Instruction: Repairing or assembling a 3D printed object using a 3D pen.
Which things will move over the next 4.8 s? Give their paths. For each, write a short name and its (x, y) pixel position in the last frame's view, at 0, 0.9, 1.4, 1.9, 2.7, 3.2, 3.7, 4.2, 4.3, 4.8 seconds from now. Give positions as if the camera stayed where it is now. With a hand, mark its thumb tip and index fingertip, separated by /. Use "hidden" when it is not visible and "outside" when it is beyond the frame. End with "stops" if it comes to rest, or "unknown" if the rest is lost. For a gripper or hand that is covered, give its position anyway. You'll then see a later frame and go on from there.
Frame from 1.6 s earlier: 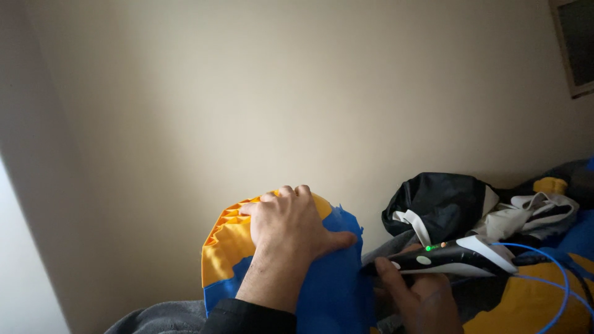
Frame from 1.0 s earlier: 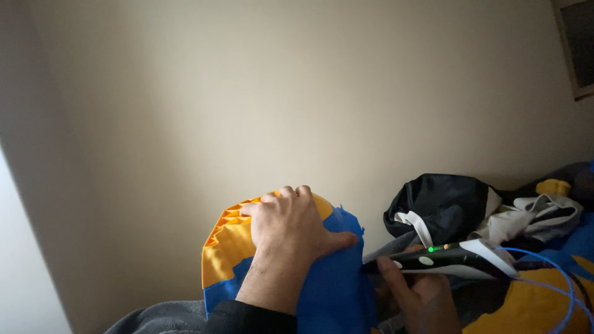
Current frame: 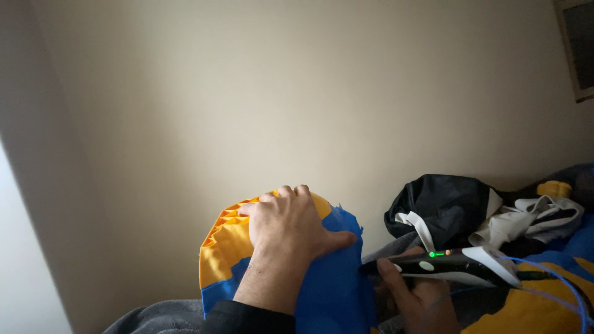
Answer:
black and white 3D pen: (443, 266) (446, 287) (444, 295) (438, 306) (449, 293) (449, 283) (450, 268) (450, 274) (450, 275) (443, 294)
right hand: (381, 258)/(391, 268) (384, 285)/(391, 282) (378, 289)/(385, 286) (365, 294)/(380, 288) (380, 284)/(391, 282) (383, 274)/(394, 274) (387, 268)/(394, 272) (385, 291)/(385, 279) (385, 295)/(382, 281) (375, 293)/(385, 284)

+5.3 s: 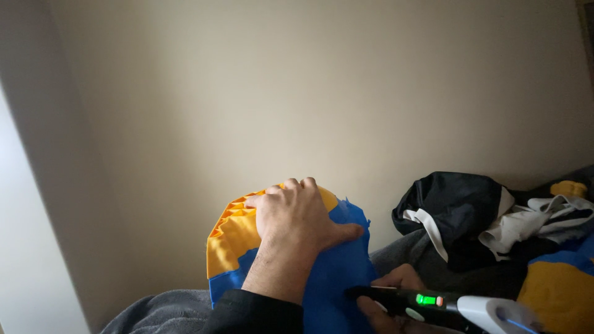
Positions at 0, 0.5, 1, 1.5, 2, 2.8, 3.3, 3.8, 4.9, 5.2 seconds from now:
black and white 3D pen: (438, 309) (427, 317) (459, 282) (461, 274) (455, 273) (459, 272) stops
right hand: (368, 294)/(383, 288) (374, 290)/(387, 286) (391, 281)/(401, 274) (392, 265)/(399, 270) (390, 261)/(398, 265) (393, 254)/(400, 261) (394, 255)/(404, 259) (396, 256)/(403, 262) (395, 253)/(402, 260) (393, 252)/(403, 259)

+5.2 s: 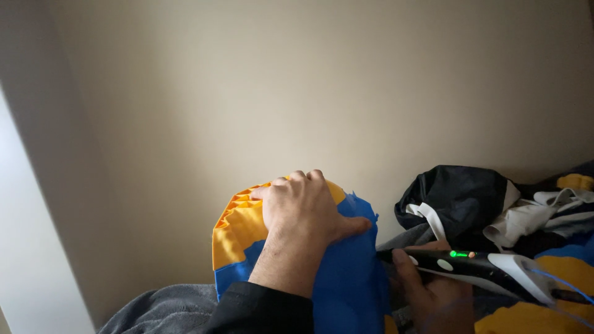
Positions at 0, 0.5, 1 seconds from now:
right hand: (397, 249)/(407, 256) (396, 251)/(406, 260) (402, 268)/(408, 268)

